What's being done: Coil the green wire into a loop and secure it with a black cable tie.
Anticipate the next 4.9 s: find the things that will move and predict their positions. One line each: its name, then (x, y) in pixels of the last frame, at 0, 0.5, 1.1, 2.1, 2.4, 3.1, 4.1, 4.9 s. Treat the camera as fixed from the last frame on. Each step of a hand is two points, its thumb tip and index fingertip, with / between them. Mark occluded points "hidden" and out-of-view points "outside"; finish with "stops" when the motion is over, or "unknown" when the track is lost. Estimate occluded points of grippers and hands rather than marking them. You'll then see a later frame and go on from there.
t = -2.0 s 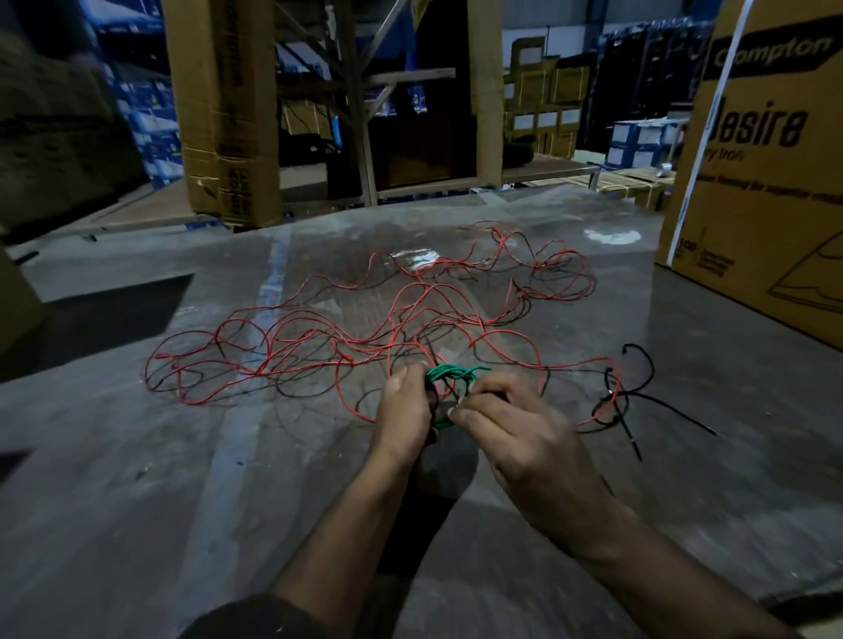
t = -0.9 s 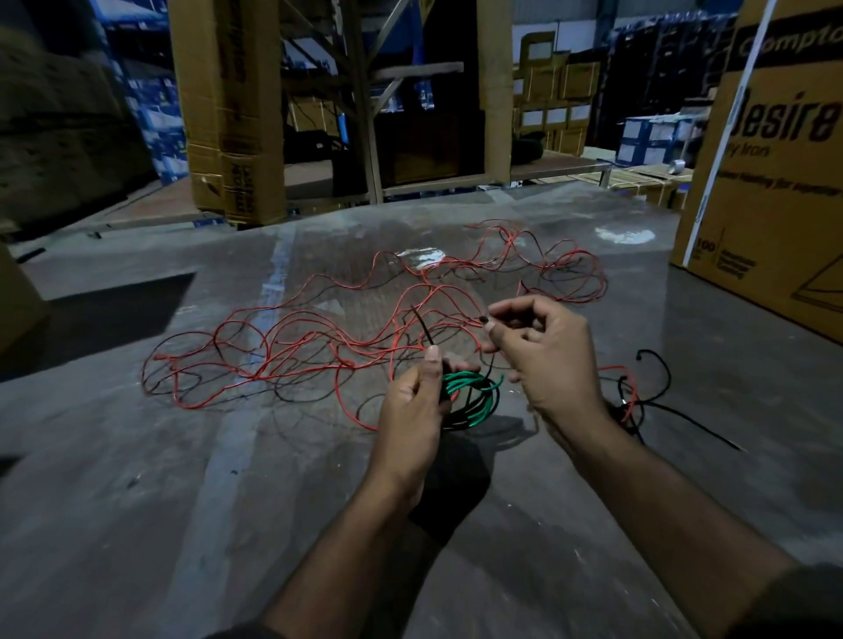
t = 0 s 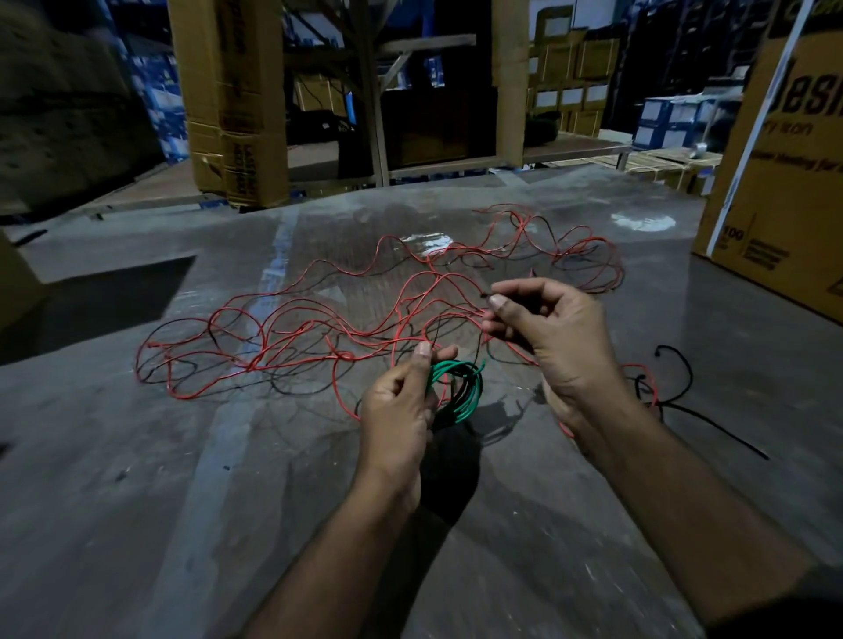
green wire coil: (457, 391) (465, 395) (466, 397) (468, 400) (468, 399) (457, 391) (457, 395) (407, 380)
black cable tie: (482, 336) (458, 329) (459, 328) (458, 330) (458, 330) (443, 346) (471, 335) (442, 375)
left hand: (424, 342)/(458, 348) (435, 349)/(465, 357) (440, 350)/(466, 363) (443, 352)/(469, 361) (442, 353)/(469, 363) (428, 343)/(458, 365) (438, 358)/(458, 363) (422, 350)/(415, 347)
right hand: (493, 303)/(494, 292) (477, 326)/(478, 311) (476, 326)/(476, 314) (478, 327)/(479, 314) (478, 329)/(478, 317) (455, 351)/(455, 343) (510, 297)/(505, 304) (447, 372)/(464, 382)

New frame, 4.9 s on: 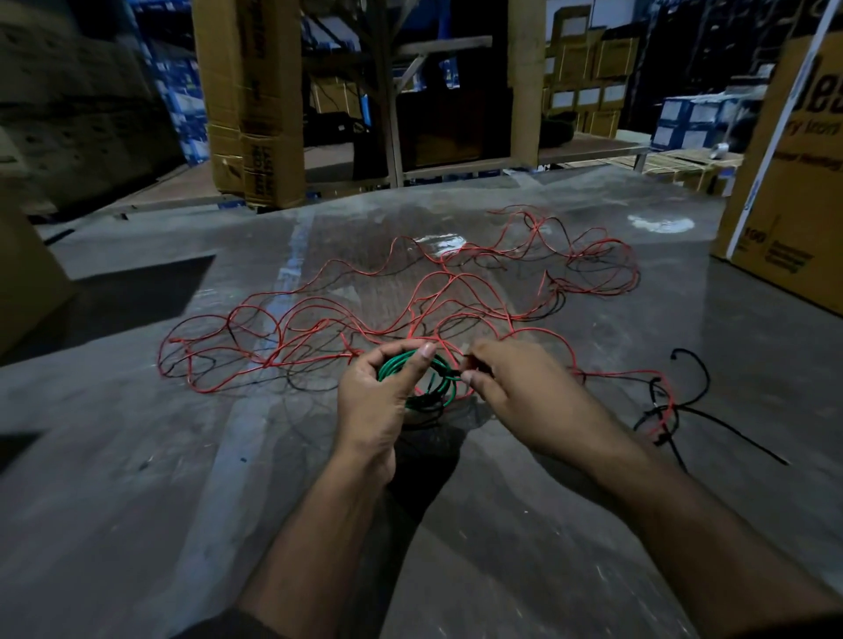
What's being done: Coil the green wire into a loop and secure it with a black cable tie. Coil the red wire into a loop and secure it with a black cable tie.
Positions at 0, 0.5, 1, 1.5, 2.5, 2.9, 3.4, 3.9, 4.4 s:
green wire coil: (421, 377) (421, 376) (422, 353) (459, 361) (630, 312) (599, 337) stops
black cable tie: (456, 373) (452, 370) (457, 260) (490, 262) (626, 234) (582, 267) (571, 267) stops
red wire: (389, 329) (389, 329) (389, 329) (389, 329) (389, 329) (389, 329) (389, 329) (389, 329) (394, 349)
left hand: (436, 348)/(429, 345) (426, 339)/(422, 341) (398, 338)/(394, 364) (442, 348)/(449, 342) (526, 397)/(533, 400) (519, 393)/(526, 401) (506, 384)/(512, 390) (414, 413)/(402, 373) (337, 358)/(350, 370)
right hand: (461, 370)/(477, 381) (461, 371)/(468, 376) (470, 346)/(512, 296) (477, 354)/(475, 346) (635, 311)/(653, 310) (604, 322)/(621, 334) (638, 371)/(635, 359) (598, 357)/(577, 350) (482, 373)/(474, 342)

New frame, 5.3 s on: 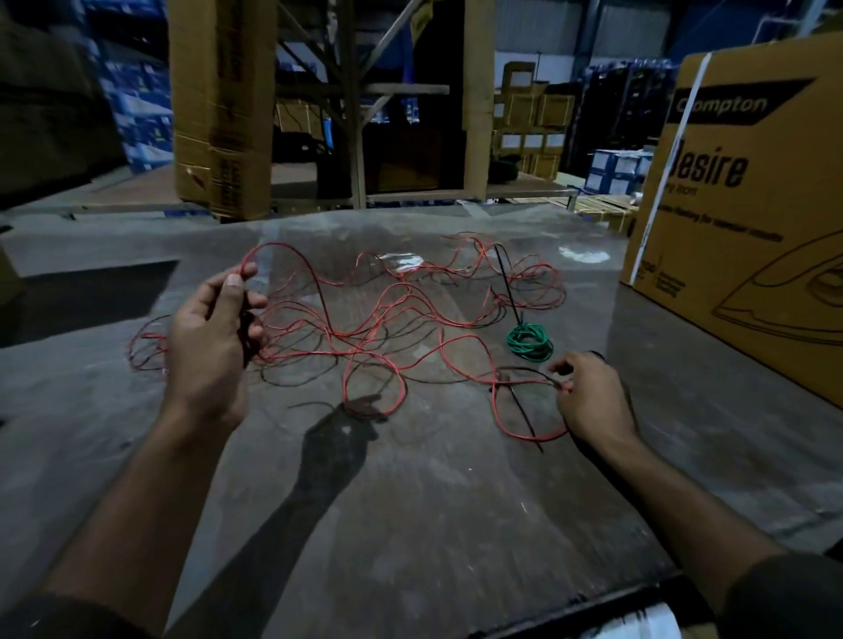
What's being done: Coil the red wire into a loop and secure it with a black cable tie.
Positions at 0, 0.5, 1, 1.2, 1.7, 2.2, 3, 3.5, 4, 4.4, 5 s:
red wire: (345, 343) (323, 332) (307, 335) (302, 351) (351, 357) (352, 356) (398, 313) (324, 343) (362, 312) (348, 304) (350, 329)
black cable tie: (533, 372) (537, 415) stops
left hand: (234, 279)/(257, 266) (162, 180)/(155, 120) (144, 185)/(158, 154) (187, 238)/(192, 204) (267, 296)/(276, 264) (276, 290)/(287, 238) (383, 317)/(370, 359) (261, 231)/(272, 190) (334, 315)/(381, 369) (324, 341)/(331, 374) (331, 340)/(310, 377)
right hand: (574, 391)/(552, 369) (508, 319)/(490, 303) (431, 246)/(426, 231) (380, 358)/(359, 350) (491, 390)/(477, 386) (602, 389)/(589, 389) (435, 282)/(430, 300) (345, 419)/(356, 436) (390, 256)/(396, 289) (405, 243)/(391, 257) (357, 340)/(348, 311)

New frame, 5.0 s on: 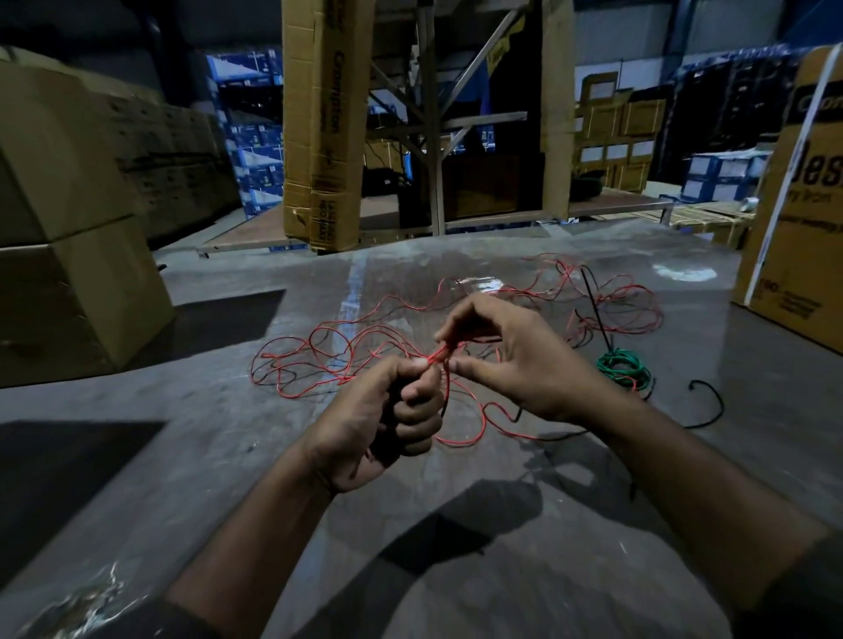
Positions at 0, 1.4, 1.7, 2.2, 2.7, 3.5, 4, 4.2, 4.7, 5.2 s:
red wire: (439, 353) (411, 250) (386, 329) (394, 300) (408, 320) (403, 305) (421, 336) (418, 338) (435, 326) (355, 326)
left hand: (427, 364)/(411, 398) (337, 275)/(345, 263) (314, 254)/(337, 222) (402, 305)/(428, 300) (406, 330)/(389, 360) (386, 319)/(403, 344) (404, 322)/(403, 375) (407, 348)/(391, 376) (424, 333)/(409, 364) (326, 281)/(338, 269)
right hand: (448, 364)/(441, 337) (483, 261)/(474, 266) (441, 299)/(435, 298) (413, 341)/(415, 319) (433, 275)/(405, 262) (423, 324)/(421, 328) (426, 298)/(450, 337) (421, 298)/(442, 339) (447, 306)/(445, 329) (472, 393)/(477, 394)

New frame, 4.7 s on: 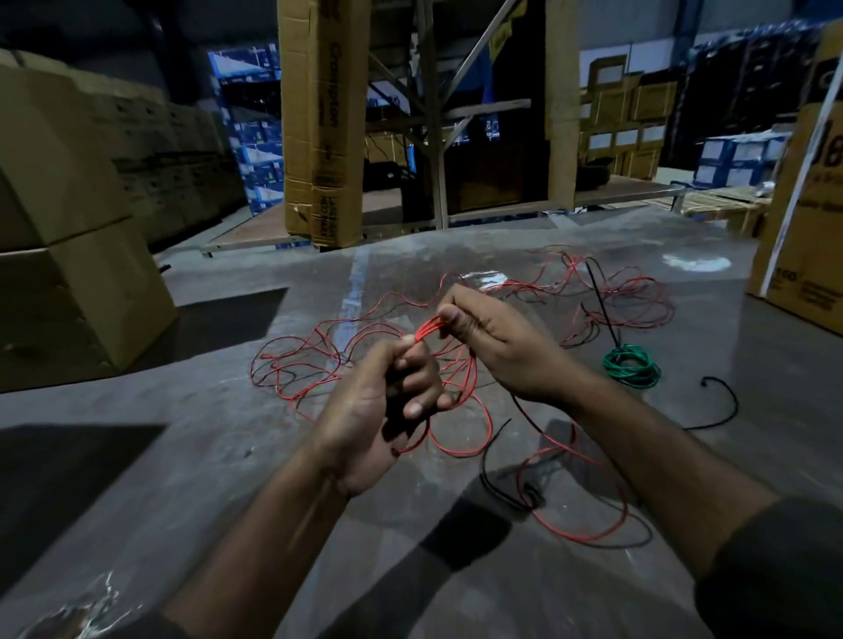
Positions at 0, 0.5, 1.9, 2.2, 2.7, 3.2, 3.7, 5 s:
red wire: (427, 329) (346, 329) (345, 306) (355, 308) (406, 341) (388, 344) (268, 288) (312, 315)
left hand: (416, 336)/(399, 371) (314, 283)/(325, 271) (311, 265)/(333, 255) (330, 269)/(381, 262) (391, 318)/(408, 348) (355, 326)/(357, 342) (225, 253)/(242, 244) (309, 305)/(330, 304)
right hand: (440, 307)/(439, 332) (470, 396)/(475, 397) (436, 372)/(417, 359) (402, 401)/(388, 359) (424, 331)/(415, 321) (397, 272)/(413, 284) (355, 397)/(357, 394) (376, 414)/(379, 438)

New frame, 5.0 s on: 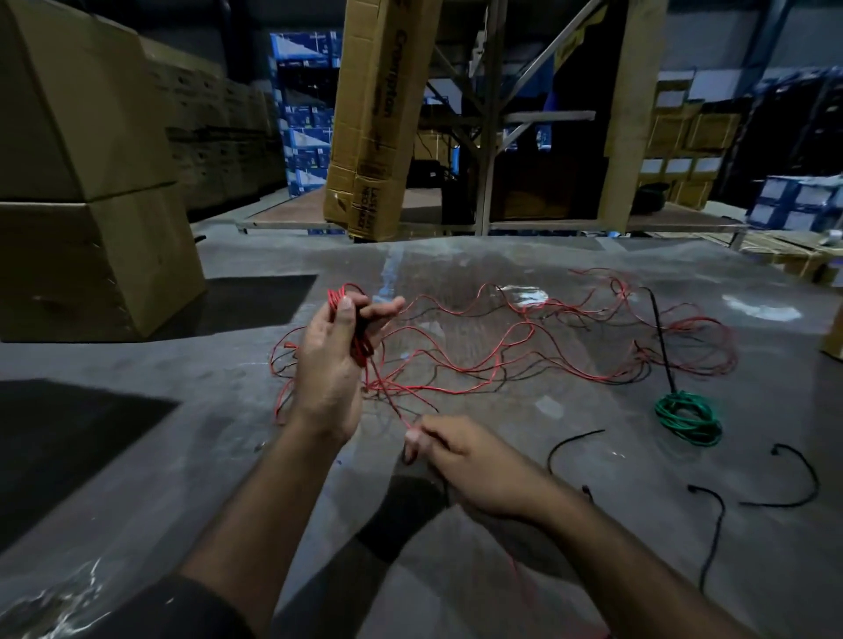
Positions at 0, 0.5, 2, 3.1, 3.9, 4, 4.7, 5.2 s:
red wire: (350, 314) (427, 388) (428, 394) (340, 354) (446, 420) (432, 397) (347, 363) (400, 380)
left hand: (348, 302)/(371, 304) (412, 371)/(421, 409) (419, 382)/(430, 415) (340, 339)/(361, 319) (446, 406)/(431, 441) (410, 365)/(400, 399) (331, 332)/(349, 331) (401, 381)/(413, 408)
right hand: (405, 434)/(405, 461) (453, 373)/(464, 393) (501, 358)/(494, 357) (414, 460)/(412, 452) (469, 368)/(483, 390) (484, 360)/(487, 387) (427, 437)/(431, 453) (432, 409)/(425, 413)

